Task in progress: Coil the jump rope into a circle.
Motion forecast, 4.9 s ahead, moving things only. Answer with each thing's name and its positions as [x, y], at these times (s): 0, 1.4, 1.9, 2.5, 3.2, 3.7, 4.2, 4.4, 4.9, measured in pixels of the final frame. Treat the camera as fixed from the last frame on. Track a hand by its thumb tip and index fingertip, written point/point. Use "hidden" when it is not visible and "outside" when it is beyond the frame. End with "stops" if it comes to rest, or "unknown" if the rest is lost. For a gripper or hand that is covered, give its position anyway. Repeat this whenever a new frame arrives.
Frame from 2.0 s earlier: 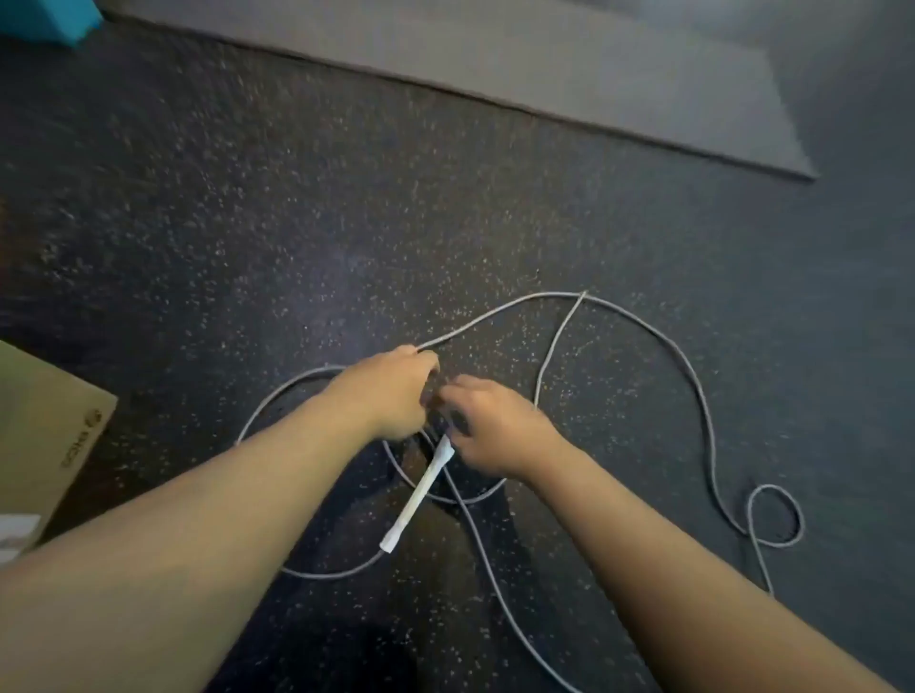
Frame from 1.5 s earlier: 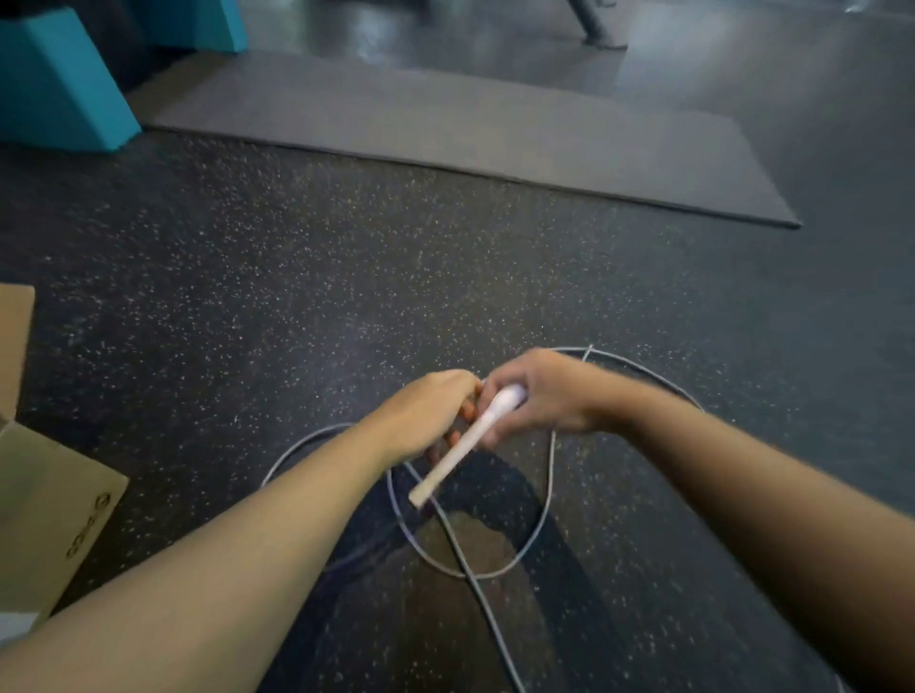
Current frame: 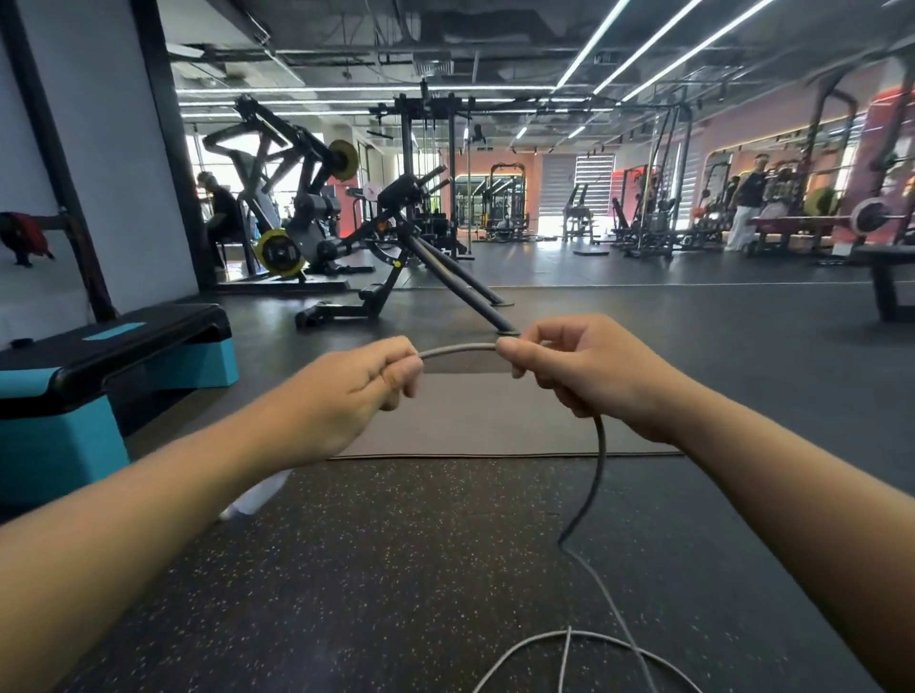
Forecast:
gray jump rope with white handle: [460, 349] [466, 438] [439, 445] [460, 384] [486, 375] [436, 378] [418, 358] [391, 282] [436, 322]
left hand: [420, 358]/[416, 391] [501, 316]/[500, 329] [471, 320]/[453, 333] [425, 293]/[442, 310] [442, 380]/[390, 408] [403, 346]/[375, 403] [389, 358]/[406, 387] [361, 287]/[405, 315] [419, 311]/[446, 304]
right hand: [499, 347]/[525, 383] [465, 359]/[476, 390] [444, 384]/[457, 396] [473, 396]/[466, 416] [547, 375]/[594, 389] [490, 454]/[473, 437] [527, 331]/[550, 366] [583, 291]/[629, 329] [473, 306]/[464, 334]

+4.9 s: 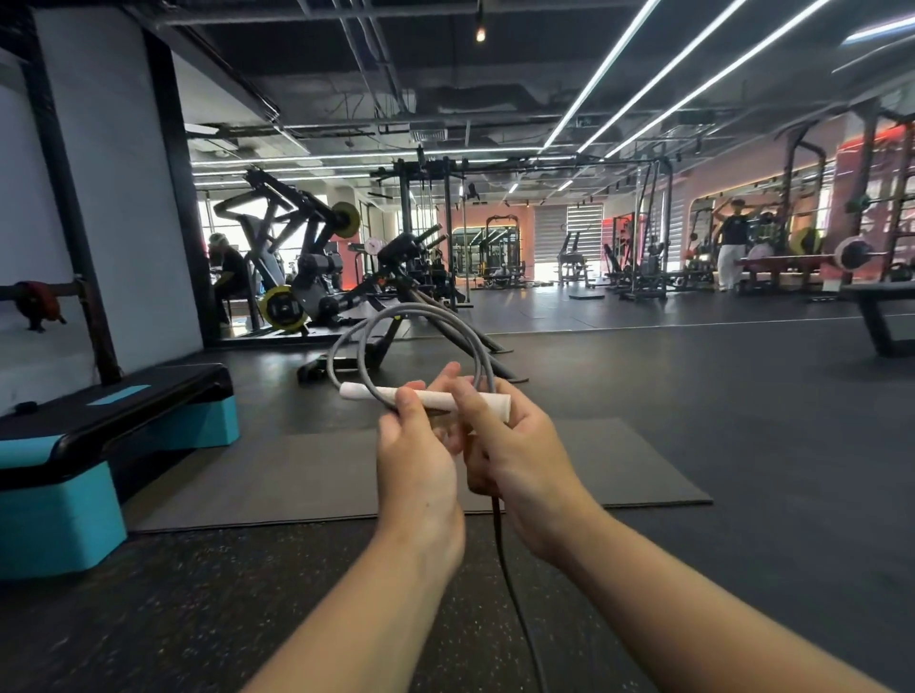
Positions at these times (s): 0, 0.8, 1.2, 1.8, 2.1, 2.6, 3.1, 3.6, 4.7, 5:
gray jump rope with white handle: [425, 397] [457, 470] [443, 412] [507, 477] [415, 433] [424, 322] [450, 351] [507, 457] [508, 454] [500, 424]
left hand: [408, 388]/[434, 378] [484, 374]/[472, 382] [423, 315]/[412, 363] [488, 441]/[446, 459] [399, 389]/[354, 447] [359, 286]/[408, 302] [434, 359]/[372, 370] [545, 344]/[509, 345] [487, 341]/[481, 349] [466, 369]/[467, 347]
right hand: [457, 383]/[451, 407] [450, 427]/[460, 420] [446, 437]/[469, 445] [473, 429]/[491, 423] [561, 381]/[625, 389] [495, 305]/[461, 339] [472, 345]/[480, 367] [483, 399]/[520, 398] [470, 419]/[472, 341] [477, 431]/[509, 441]

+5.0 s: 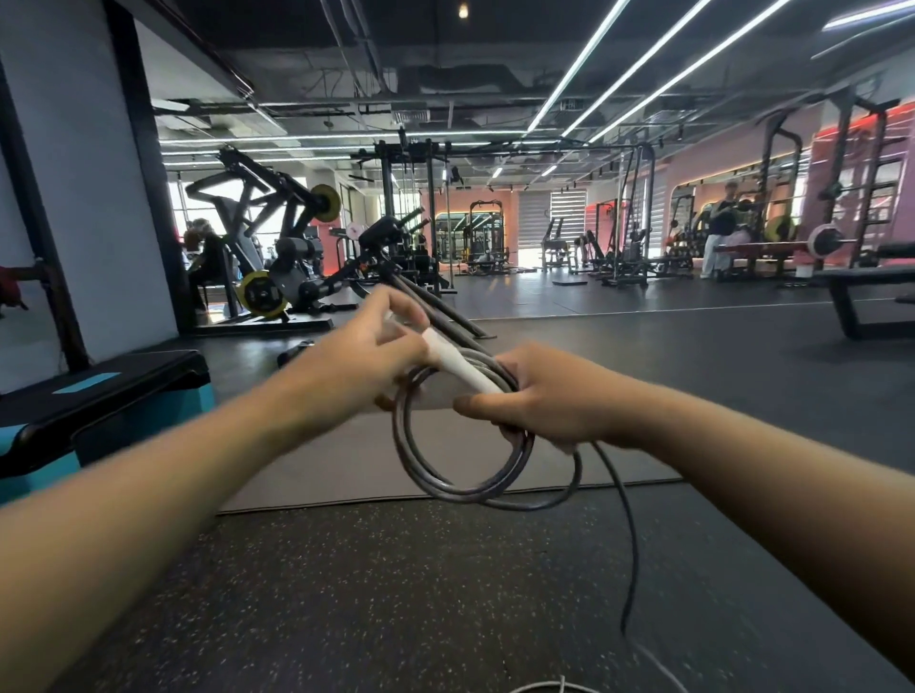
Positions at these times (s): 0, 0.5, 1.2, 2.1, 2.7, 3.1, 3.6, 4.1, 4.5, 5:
gray jump rope with white handle: [479, 400] [451, 430] [425, 326] [462, 408] [508, 427] [491, 464] [469, 429] [435, 374] [436, 369] [388, 299]
left hand: [443, 344]/[445, 321] [442, 427]/[410, 420] [370, 314]/[398, 338] [466, 355]/[466, 280] [436, 317]/[460, 349] [549, 351]/[495, 347] [448, 339]/[448, 354] [411, 298]/[408, 311] [411, 274]/[410, 294] [302, 299]/[323, 300]
right hand: [455, 408]/[489, 418] [487, 389]/[528, 410] [470, 346]/[438, 371] [472, 379]/[496, 388] [467, 369]/[468, 336] [470, 415]/[446, 336] [515, 373]/[567, 414] [472, 347]/[481, 365] [441, 333]/[427, 376] [470, 318]/[440, 354]

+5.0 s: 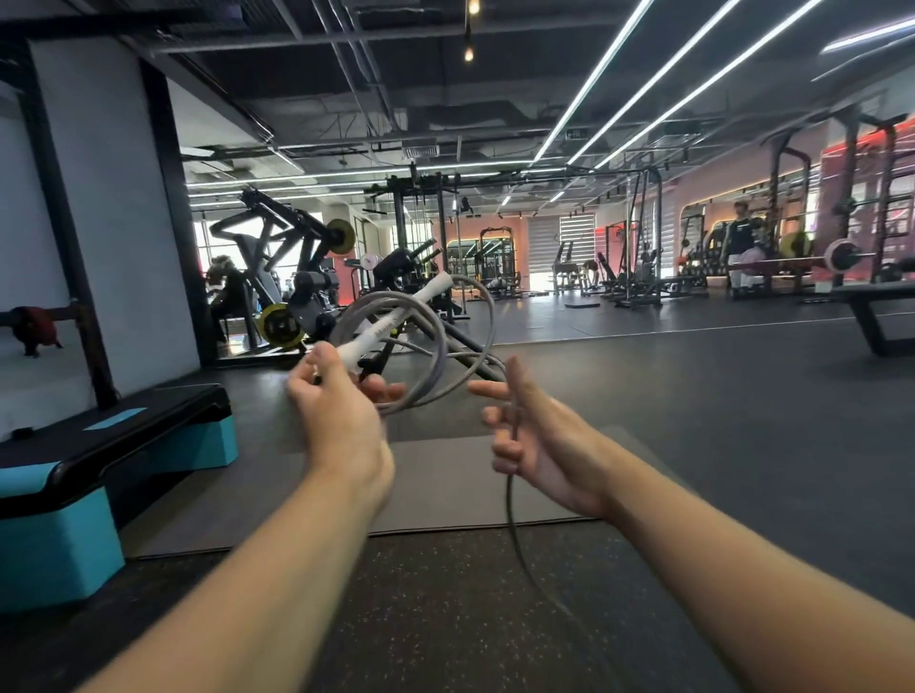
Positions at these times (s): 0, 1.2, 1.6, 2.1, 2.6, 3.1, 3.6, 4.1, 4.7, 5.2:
gray jump rope with white handle: [407, 343] [489, 492] [433, 453] [446, 319] [487, 406] [498, 456] [495, 474] [481, 436] [461, 344] [515, 444]
left hand: [328, 346]/[347, 345] [523, 408]/[506, 461] [397, 324]/[371, 392] [351, 315]/[410, 352] [451, 394]/[353, 296] [514, 393]/[502, 422] [507, 434]/[501, 401] [467, 333]/[468, 380] [426, 373]/[470, 377] [488, 393]/[514, 294]
right hand: [486, 361]/[457, 393] [511, 459]/[518, 467] [580, 402]/[617, 428] [445, 349]/[447, 371] [479, 377]/[492, 395] [530, 416]/[536, 412] [504, 414]/[514, 431] [585, 386]/[630, 413] [463, 344]/[465, 361] [475, 404]/[495, 391]

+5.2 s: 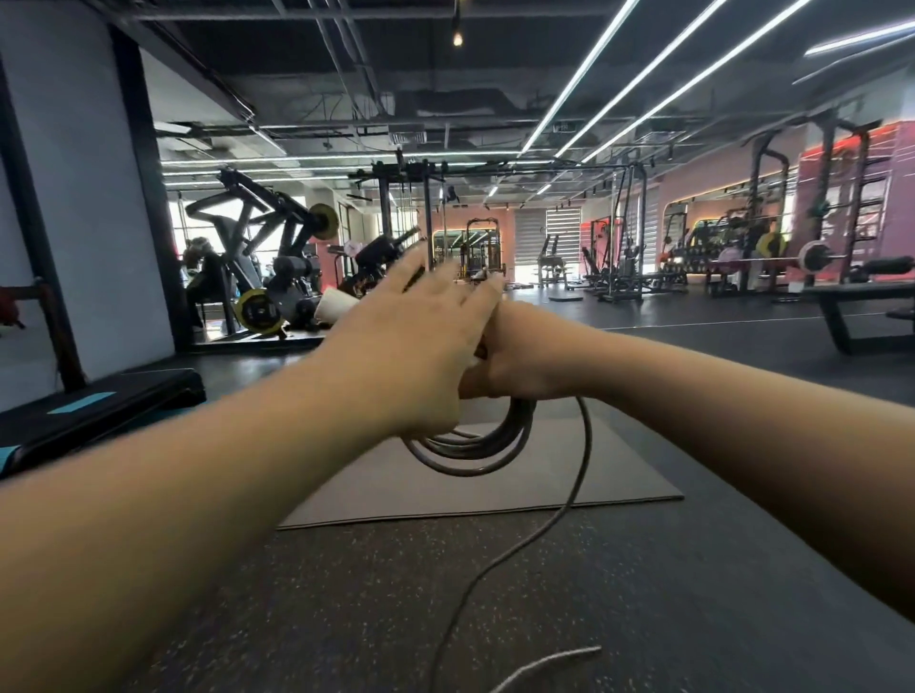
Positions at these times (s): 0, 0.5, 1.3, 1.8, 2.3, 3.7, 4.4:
gray jump rope with white handle: [483, 429] [463, 410] [362, 461] [389, 370] [382, 258] [486, 427] [459, 456]
left hand: [458, 378]/[486, 279] [444, 404]/[438, 410] [407, 417]/[366, 424] [363, 305]/[360, 337] [337, 263]/[385, 271] [460, 365]/[457, 263] [469, 413]/[454, 392]
right hand: [445, 389]/[465, 376] [479, 398]/[476, 392] [532, 389]/[594, 392] [535, 304]/[542, 328] [459, 371]/[437, 354] [460, 390]/[435, 316] [463, 413]/[462, 396]

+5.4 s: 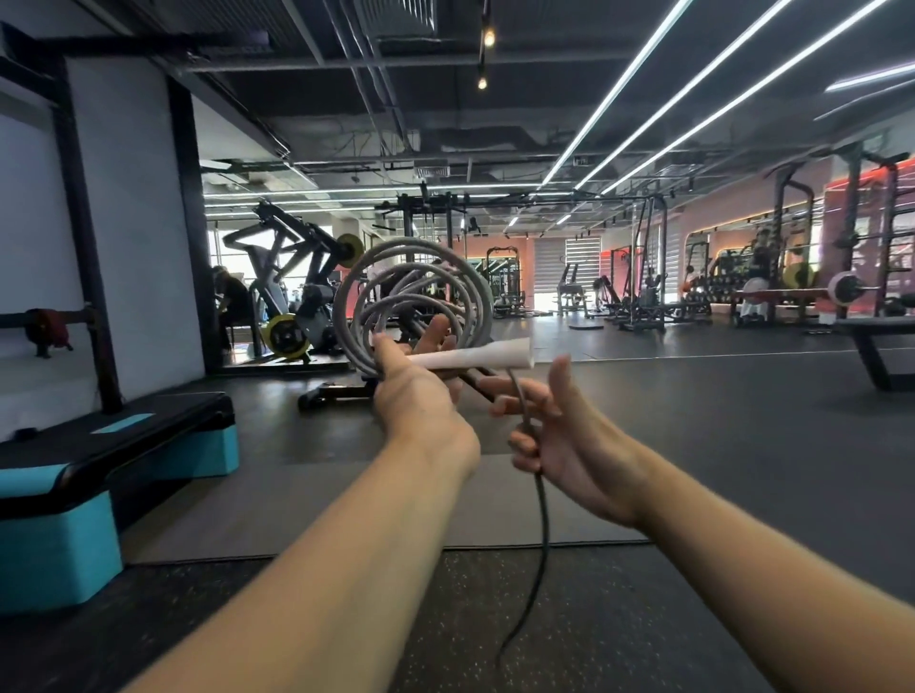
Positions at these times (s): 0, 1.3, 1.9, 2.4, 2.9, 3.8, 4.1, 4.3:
gray jump rope with white handle: [417, 312] [532, 467] [494, 469] [504, 509] [450, 373] [454, 346] [497, 454] [493, 467]
left hand: [394, 325]/[444, 326] [521, 439]/[499, 307] [487, 443]/[505, 425] [520, 485]/[481, 488] [413, 310]/[426, 367] [445, 366]/[414, 383] [504, 413]/[527, 310] [507, 427]/[504, 393]
right hand: [532, 366]/[471, 390] [500, 442]/[486, 365] [517, 454]/[506, 438] [526, 464]/[508, 424] [551, 333]/[571, 380] [473, 371]/[484, 378] [508, 418]/[518, 404] [509, 440]/[504, 392]

